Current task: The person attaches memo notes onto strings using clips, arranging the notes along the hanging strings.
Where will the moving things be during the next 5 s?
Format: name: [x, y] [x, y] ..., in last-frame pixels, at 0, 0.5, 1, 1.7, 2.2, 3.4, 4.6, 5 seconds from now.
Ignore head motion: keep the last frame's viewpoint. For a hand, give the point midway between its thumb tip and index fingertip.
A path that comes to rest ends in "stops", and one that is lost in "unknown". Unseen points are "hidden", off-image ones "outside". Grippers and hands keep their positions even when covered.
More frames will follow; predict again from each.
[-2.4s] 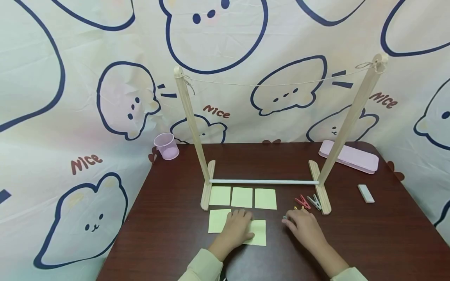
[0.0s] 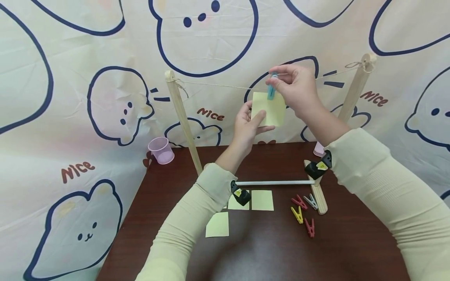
yellow memo note: [217, 225] [217, 225] [217, 225] [223, 223] [223, 225] [232, 231] [236, 191] [235, 163]
yellow clothespin: [297, 215] [297, 215] [297, 215] [297, 215] [299, 214] [297, 217] [280, 183] [268, 145]
left hand: [259, 105] [257, 108] [234, 168] [218, 218] [219, 221] [226, 228] [226, 185] [227, 160]
right hand: [264, 75] [270, 71] [301, 155] [297, 215] [295, 215] [291, 216] [275, 178] [263, 136]

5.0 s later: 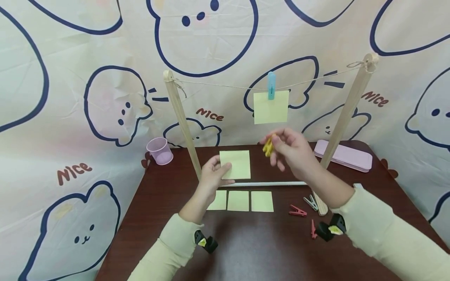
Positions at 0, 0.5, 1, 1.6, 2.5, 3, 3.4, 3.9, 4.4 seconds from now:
yellow memo note: [235, 165] [234, 124] [235, 113] [235, 110] stops
yellow memo note: [219, 201] [219, 201] [219, 201] [219, 201] [219, 201] [219, 201] [219, 201] [219, 203] [225, 213]
yellow clothespin: [268, 147] [248, 85] [240, 88] [237, 90] [238, 86] stops
left hand: [226, 161] [224, 121] [225, 108] [227, 105] [221, 115] [223, 165] [213, 191] [213, 208] [220, 217]
right hand: [263, 138] [244, 71] [232, 73] [229, 77] [248, 60] [305, 131] [311, 188] [306, 220] [305, 226]

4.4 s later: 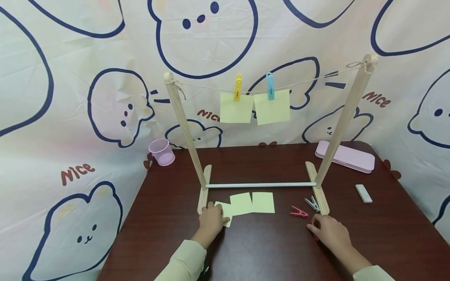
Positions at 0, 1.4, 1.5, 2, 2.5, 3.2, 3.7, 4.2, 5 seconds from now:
yellow memo note: [224, 213] [212, 174] [210, 168] [204, 147] [202, 123] [201, 109] [204, 108] [206, 104] [206, 104]
red clothespin: [316, 234] [291, 194] [285, 186] [258, 148] [219, 90] [207, 87] [205, 90] [206, 86] [206, 86]
left hand: [221, 218] [205, 173] [203, 167] [200, 148] [195, 125] [195, 110] [196, 109] [199, 118] [226, 186]
right hand: [306, 227] [285, 187] [279, 180] [254, 139] [212, 77] [197, 74] [194, 76] [201, 69] [281, 152]

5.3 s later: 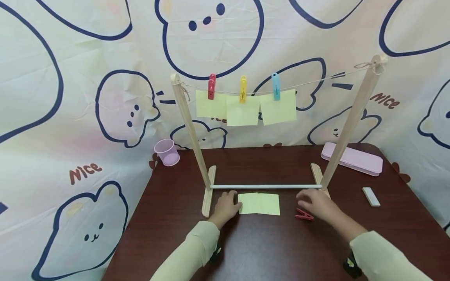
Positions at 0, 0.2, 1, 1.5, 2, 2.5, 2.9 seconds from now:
yellow memo note: [247, 203] [248, 203] [247, 205] [256, 180] [285, 162] [307, 135] [312, 118]
red clothespin: [304, 215] [301, 215] [301, 220] [308, 208] [326, 163] [329, 90] [317, 71]
left hand: [234, 197] [237, 197] [234, 200] [246, 176] [273, 158] [291, 132] [296, 118]
right hand: [293, 200] [293, 216] [294, 224] [297, 210] [315, 157] [321, 79] [308, 54]

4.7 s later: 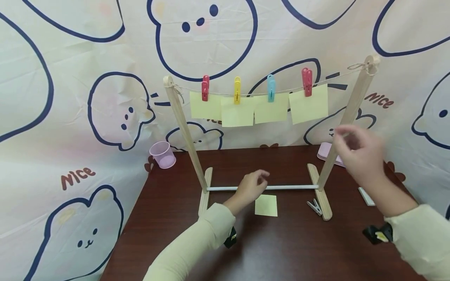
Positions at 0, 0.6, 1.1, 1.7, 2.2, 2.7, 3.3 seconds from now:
yellow memo note: [266, 205] [266, 205] [267, 208] [275, 204] [301, 173] [329, 138] [344, 105]
gray clothespin: [315, 208] [314, 205] [310, 209] [310, 210] [329, 178] [366, 99] [350, 64]
left hand: [264, 178] [252, 200] [256, 204] [263, 202] [287, 172] [312, 141] [326, 112]
right hand: [331, 133] [308, 202] [302, 210] [301, 207] [321, 172] [360, 83] [343, 43]

